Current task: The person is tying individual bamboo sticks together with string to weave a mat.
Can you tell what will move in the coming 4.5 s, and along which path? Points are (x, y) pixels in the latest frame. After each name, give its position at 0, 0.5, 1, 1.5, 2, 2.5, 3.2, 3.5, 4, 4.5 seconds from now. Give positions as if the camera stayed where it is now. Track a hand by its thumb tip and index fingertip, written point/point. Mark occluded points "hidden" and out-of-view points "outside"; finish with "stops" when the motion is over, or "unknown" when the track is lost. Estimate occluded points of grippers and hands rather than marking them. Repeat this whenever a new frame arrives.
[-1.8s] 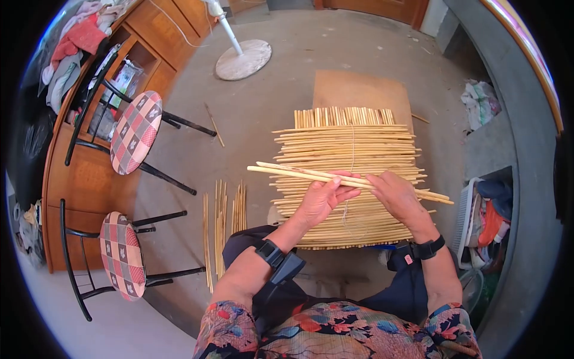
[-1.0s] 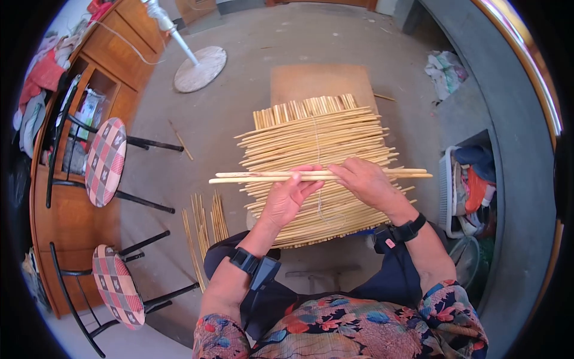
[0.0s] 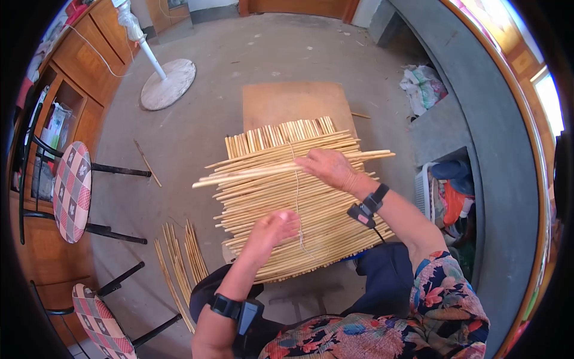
pair of bamboo sticks: (296, 166) (289, 137) (286, 140) (287, 140) (282, 140) (281, 142) (279, 143) stops
left hand: (280, 211)/(291, 211) (293, 219)/(297, 219) (298, 209)/(300, 209) (300, 210)/(300, 204) (300, 214)/(300, 206) (302, 217)/(302, 209) (304, 214)/(303, 206) stops
right hand: (307, 173)/(299, 162) (295, 141)/(290, 135) (294, 142)/(288, 136) (292, 144)/(288, 138) (286, 144)/(283, 139) stops

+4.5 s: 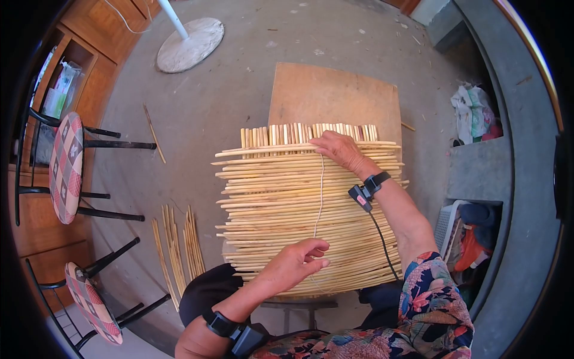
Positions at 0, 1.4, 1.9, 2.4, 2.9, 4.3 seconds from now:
pair of bamboo sticks: (308, 147) (303, 272) (316, 285) (312, 278) (284, 263) outside
white string with needle: (321, 199) (321, 199) (321, 199) (321, 199) (320, 209) (328, 241)
left hand: (326, 262)/(327, 247) (294, 282)/(295, 288) (300, 298)/(293, 306) (303, 286)/(301, 291) (279, 271)/(282, 275) outside
right hand: (318, 151)/(314, 142) (329, 314)/(324, 311) (322, 279)/(314, 274) (326, 270)/(315, 263) (318, 270)/(319, 268) outside

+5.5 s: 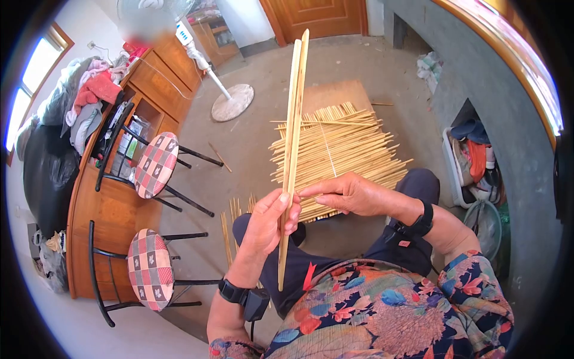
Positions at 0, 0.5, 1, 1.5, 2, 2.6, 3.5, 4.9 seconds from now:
pair of bamboo sticks: (291, 171) (305, 168) (311, 173) (312, 177) (312, 182) (315, 183) (316, 185) (315, 179)
white string with needle: (329, 154) (329, 156) (333, 165) (331, 169) (327, 175) (317, 165) (315, 162) (314, 152)
left hand: (284, 194)/(297, 200) (296, 192)/(306, 199) (303, 195)/(312, 201) (305, 200)/(313, 207) (306, 203)/(316, 210) (307, 207)/(318, 213) (306, 208)/(319, 213) (312, 191)/(316, 200)
right hand: (318, 203)/(300, 194) (326, 196)/(316, 193) (332, 201)/(326, 197) (335, 208)/(328, 203) (332, 210)/(325, 205) (328, 210)/(323, 208) (323, 209)/(323, 211) (327, 191)/(324, 195)

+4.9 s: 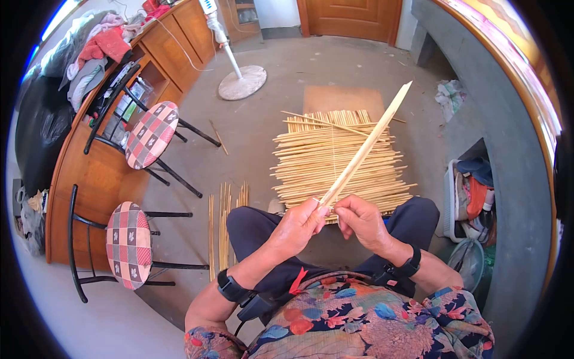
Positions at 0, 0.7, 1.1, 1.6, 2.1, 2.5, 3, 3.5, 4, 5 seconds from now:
pair of bamboo sticks: (330, 196) (336, 174) (330, 146) (322, 124) (319, 128) (325, 119) (320, 114) (320, 118) (324, 123) (327, 118)
white string with needle: (335, 166) (326, 148) (327, 129) (323, 141) (340, 88) (364, 72) (334, 109) (335, 98) (342, 87) (339, 89)
left hand: (324, 208)/(325, 217) (327, 185)/(327, 190) (324, 152)/(323, 152) (329, 125)/(326, 127) (329, 127)/(325, 131) (328, 118)/(324, 120) (332, 113)/(326, 115) (331, 116)/(327, 118) (330, 122)/(327, 123) (329, 121)/(335, 114)
right hand: (339, 211)/(334, 213) (329, 175)/(325, 178) (327, 140)/(324, 145) (330, 118)/(334, 117) (348, 71)/(345, 77) (377, 30)/(375, 30) (337, 111)/(335, 110) (339, 94)/(340, 93) (347, 67)/(349, 68) (341, 67)/(342, 69)

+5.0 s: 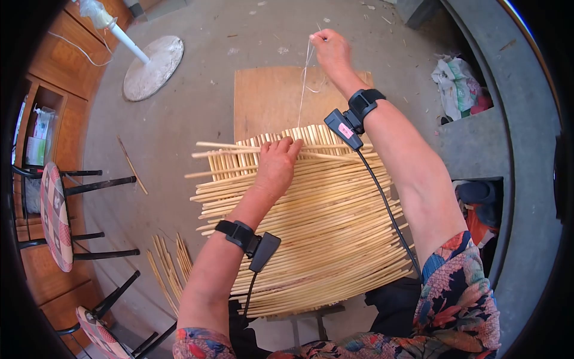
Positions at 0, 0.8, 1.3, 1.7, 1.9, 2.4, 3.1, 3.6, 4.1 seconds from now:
pair of bamboo sticks: (283, 150) (278, 162) (285, 155) (284, 168) (284, 168) hidden hidden hidden hidden
white string with needle: (304, 83) (300, 88) (346, 92) (399, 310) outside hidden hidden hidden hidden
left hand: (286, 158)/(298, 141) (306, 173)/(296, 147) (306, 172)/(294, 147) (305, 182)/(300, 157) (273, 237)/(275, 216) outside outside unknown
right hand: (311, 37)/(313, 40) (307, 42)/(306, 46) (377, 58)/(368, 56) (535, 257)/(508, 230) unknown

